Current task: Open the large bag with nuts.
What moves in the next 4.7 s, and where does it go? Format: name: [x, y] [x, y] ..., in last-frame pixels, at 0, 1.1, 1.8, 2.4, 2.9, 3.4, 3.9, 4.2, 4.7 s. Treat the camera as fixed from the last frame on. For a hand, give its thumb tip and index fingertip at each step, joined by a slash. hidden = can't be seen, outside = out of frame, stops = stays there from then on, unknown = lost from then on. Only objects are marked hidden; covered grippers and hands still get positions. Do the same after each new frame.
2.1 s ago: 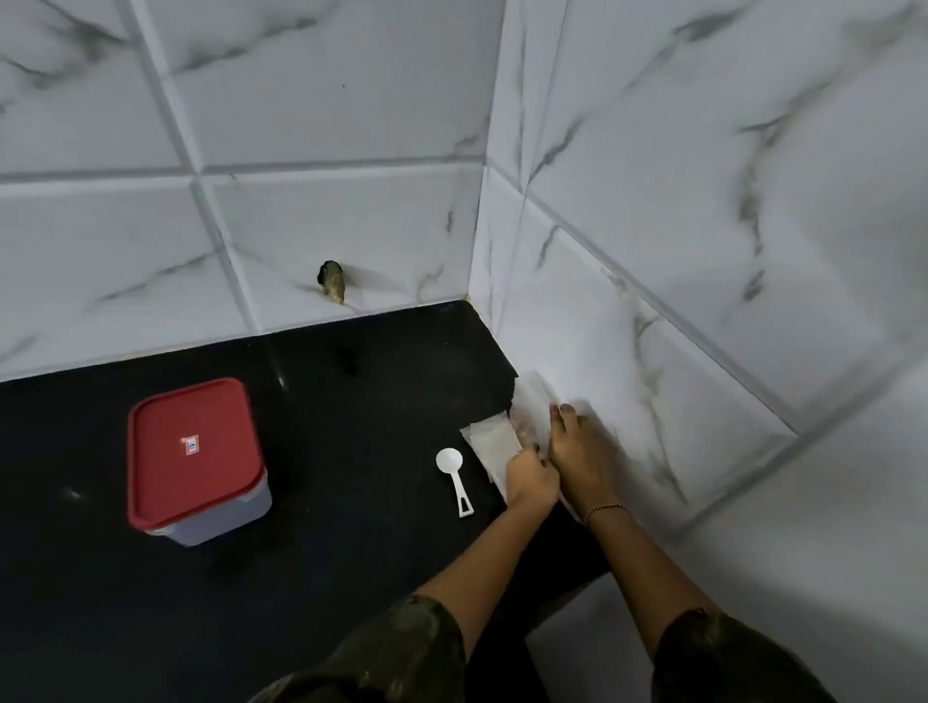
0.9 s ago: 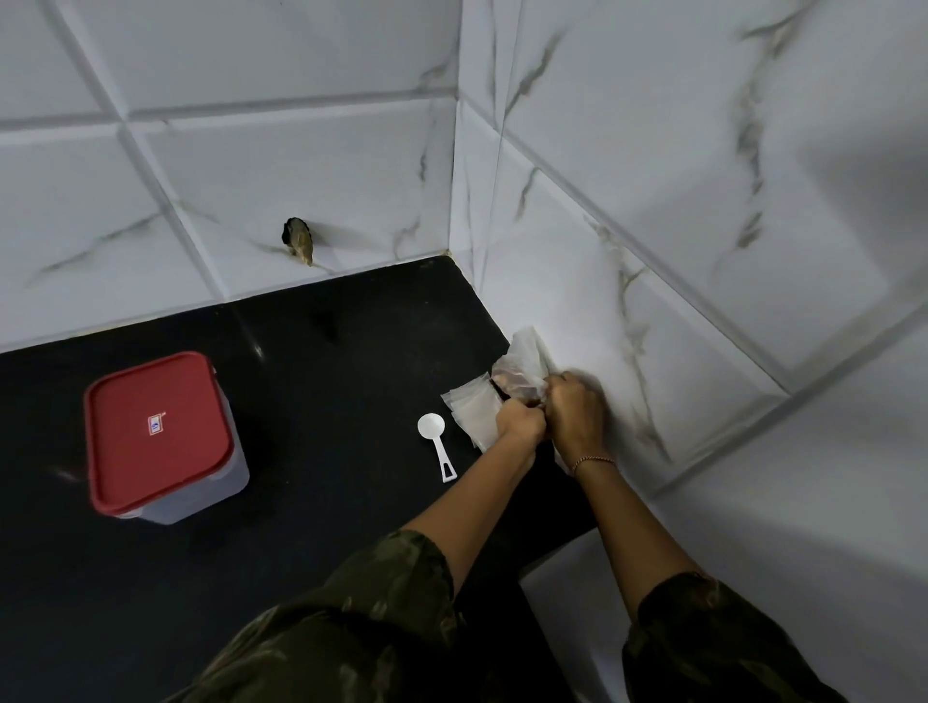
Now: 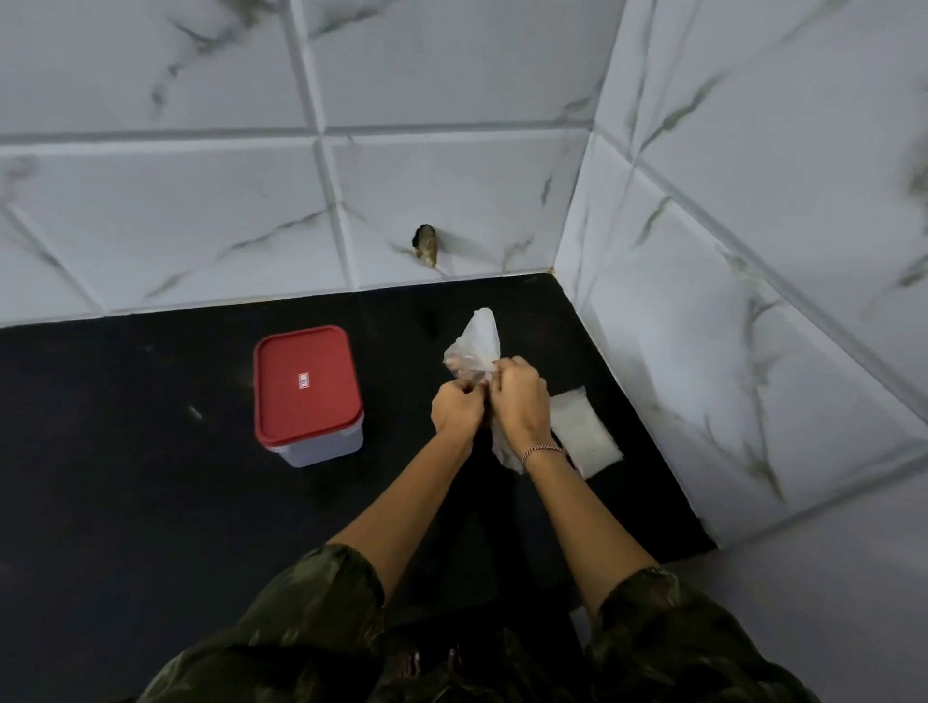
large clear zip bag of nuts: [481, 374] [462, 449] [465, 432] [458, 421] [459, 417] [448, 406] [454, 411] [443, 407] [442, 416]
left hand: [484, 378]/[488, 391] [447, 425]/[439, 426] [448, 389]/[442, 391] [437, 356]/[453, 368] [445, 312]/[438, 332] [427, 309]/[423, 304] [423, 296]/[422, 303] [396, 325]/[402, 310] [403, 327]/[384, 335]
right hand: [493, 372]/[495, 373] [462, 430]/[461, 435] [445, 398]/[449, 404] [452, 364]/[444, 366] [446, 327]/[433, 333] [440, 315]/[450, 301] [432, 302]/[430, 313] [462, 313]/[460, 289] [464, 318]/[459, 318]

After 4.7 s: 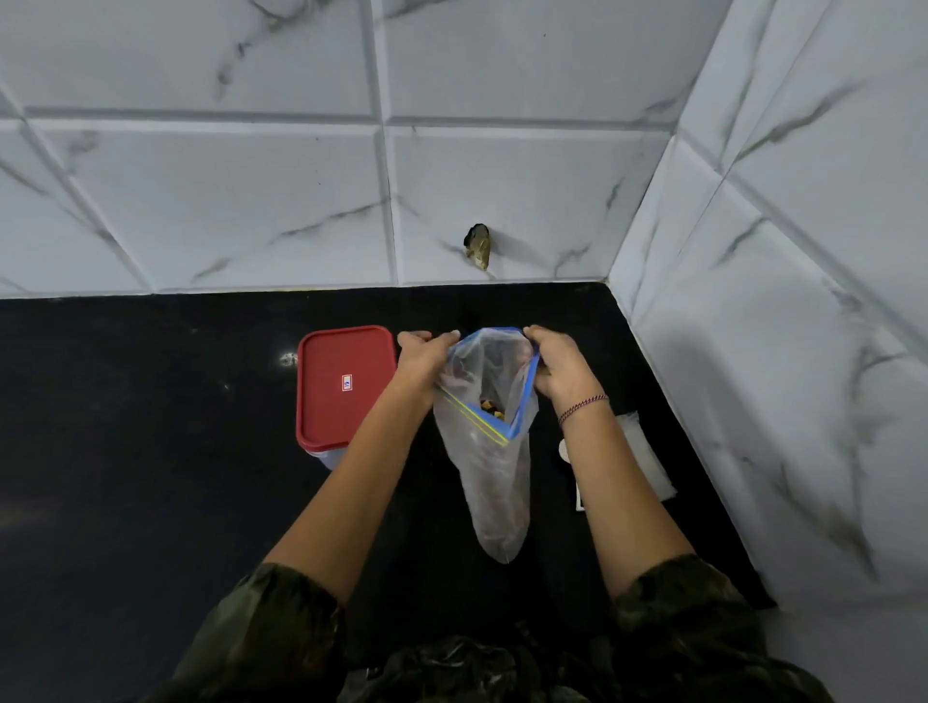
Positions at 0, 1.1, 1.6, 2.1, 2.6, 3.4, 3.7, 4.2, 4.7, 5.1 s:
large clear zip bag of nuts: [489, 435] [504, 422] [494, 440] [495, 442] [490, 446] [505, 455] [500, 457] [498, 464] [495, 468] [519, 460]
left hand: [455, 336]/[433, 343] [503, 436]/[511, 440] [482, 464]/[498, 451] [448, 371]/[423, 362] [443, 384]/[450, 356] [454, 388]/[466, 393] [452, 366]/[446, 380] [507, 433]/[426, 404] [504, 472]/[428, 441] [501, 488]/[478, 478]
right hand: [521, 332]/[516, 332] [542, 420]/[533, 420] [531, 465]/[523, 454] [548, 383]/[557, 362] [483, 383]/[472, 359] [524, 370]/[525, 369] [523, 375]/[514, 387] [527, 416]/[552, 419] [530, 476]/[541, 499] [556, 466]/[545, 464]

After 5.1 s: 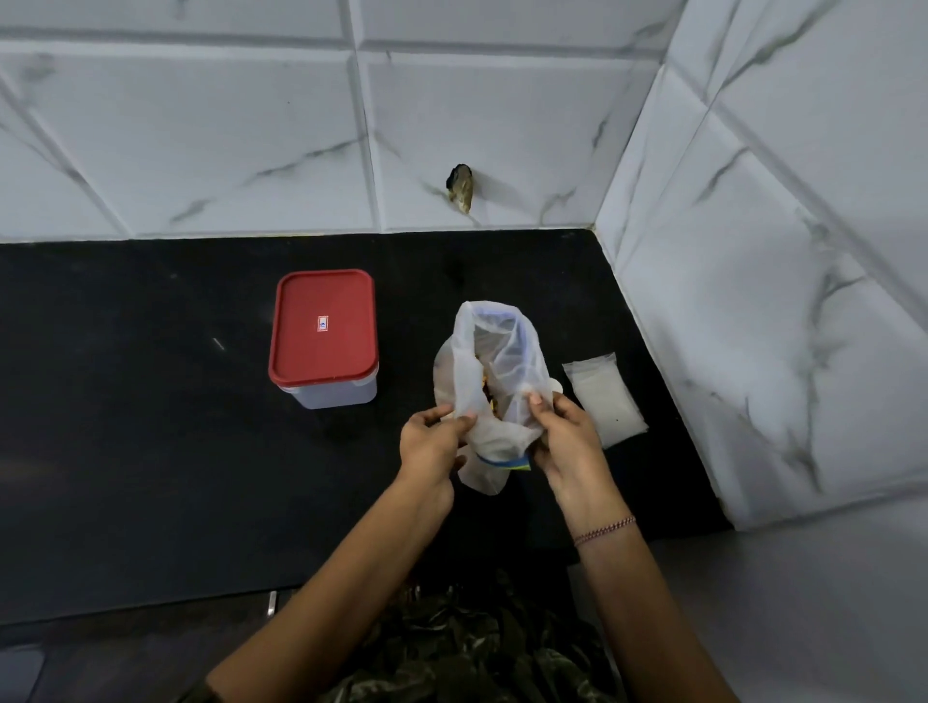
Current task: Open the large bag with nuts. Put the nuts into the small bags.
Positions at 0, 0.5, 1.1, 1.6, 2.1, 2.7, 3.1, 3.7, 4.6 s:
large clear zip bag of nuts: [492, 391] [506, 399] [500, 414] [497, 423] [503, 420] [492, 413] [494, 416] [500, 410] [493, 423]
left hand: [473, 417]/[453, 410] [458, 428]/[462, 404] [443, 379]/[423, 380] [461, 356]/[458, 349] [463, 356]/[480, 362] [473, 380]/[425, 389] [486, 429]/[484, 441] [458, 440]/[467, 426] [458, 374]/[454, 381]
right hand: [526, 396]/[517, 395] [558, 422]/[552, 399] [570, 406]/[577, 384] [514, 358]/[501, 341] [512, 346]/[501, 351] [515, 372]/[545, 370] [522, 438]/[517, 447] [529, 449]/[519, 430] [503, 385]/[503, 354]

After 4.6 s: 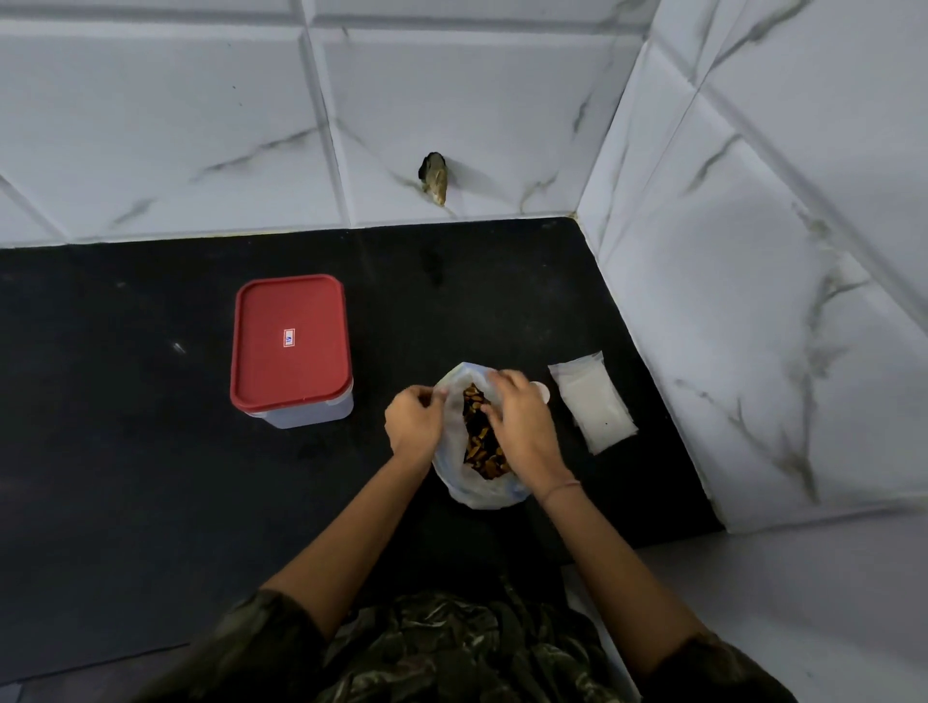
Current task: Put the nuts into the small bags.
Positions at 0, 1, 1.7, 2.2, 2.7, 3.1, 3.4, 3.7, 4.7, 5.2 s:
left hand: [440, 385]/[436, 391] [429, 373]/[445, 394] [446, 429]/[444, 438] [431, 448]/[434, 441] [456, 456]/[416, 463] [449, 496]/[450, 493] [448, 504]/[463, 486] [453, 489]/[431, 474] [425, 396]/[443, 402] [429, 375]/[428, 377]
right hand: [488, 397]/[487, 363] [498, 367]/[493, 365] [514, 442]/[526, 430] [517, 454]/[506, 445] [520, 445]/[523, 435] [507, 498]/[499, 494] [510, 504]/[501, 478] [518, 492]/[526, 484] [492, 384]/[488, 381] [496, 378]/[490, 381]

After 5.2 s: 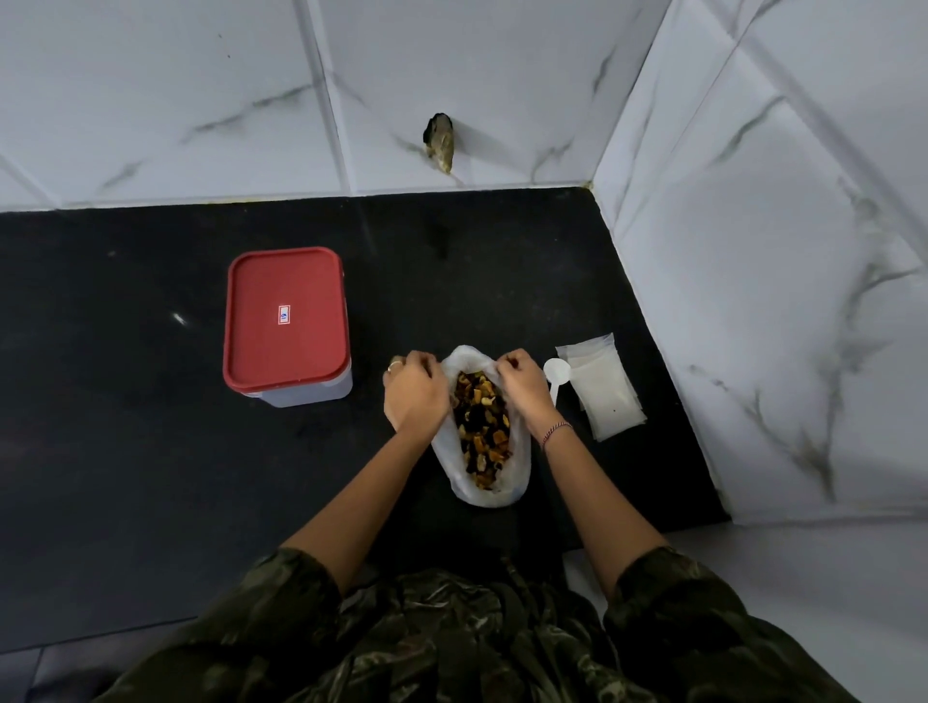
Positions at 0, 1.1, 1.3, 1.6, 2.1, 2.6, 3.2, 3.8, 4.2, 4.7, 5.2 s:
large clear zip bag of nuts: [481, 426] [481, 427] [480, 428] [485, 430] [488, 431] [491, 434] [493, 433] [506, 431] stops
left hand: [431, 356]/[430, 357] [466, 409]/[425, 395] [448, 422]/[430, 407] [435, 437]/[436, 418] [449, 425]/[429, 397] [502, 502]/[453, 402] [496, 504]/[449, 398] [510, 502]/[463, 396] [499, 436]/[466, 375] [587, 401]/[567, 377] [611, 412]/[603, 408]
right hand: [501, 360]/[495, 362] [515, 410]/[524, 399] [525, 417]/[522, 411] [535, 424]/[525, 416] [546, 417]/[540, 411] [527, 486]/[530, 417] [529, 497]/[526, 400] [542, 489]/[536, 396] [527, 430]/[524, 378] [606, 384]/[608, 361] [625, 400]/[638, 381]

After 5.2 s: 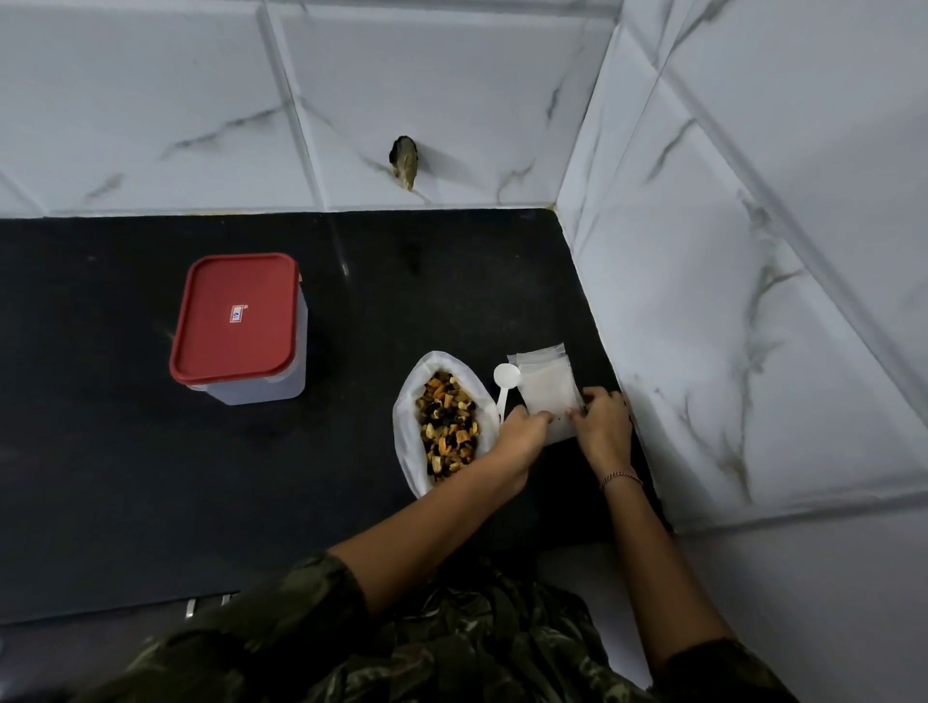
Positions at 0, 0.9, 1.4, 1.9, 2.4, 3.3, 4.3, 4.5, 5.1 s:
small clear plastic bag: [545, 387] [548, 390] [551, 364] [445, 346] [385, 334] [366, 346] [363, 397] [364, 413] [368, 428]
white plastic measuring spoon: [505, 388] [505, 388] [505, 388] [505, 388] [505, 388] [505, 388] [505, 388] [505, 388] [501, 364]
left hand: [549, 417]/[546, 415] [561, 419]/[559, 415] [516, 347]/[545, 379] [440, 340]/[445, 347] [389, 334]/[383, 341] [358, 335]/[355, 311] [394, 411]/[378, 374] [401, 428]/[378, 392] [405, 449]/[381, 404]
right hand: [571, 408]/[586, 390] [573, 419]/[573, 403] [549, 378]/[555, 367] [465, 354]/[453, 339] [396, 336]/[403, 315] [373, 372]/[370, 344] [441, 375]/[432, 360] [513, 397]/[514, 390] [506, 383]/[510, 364]

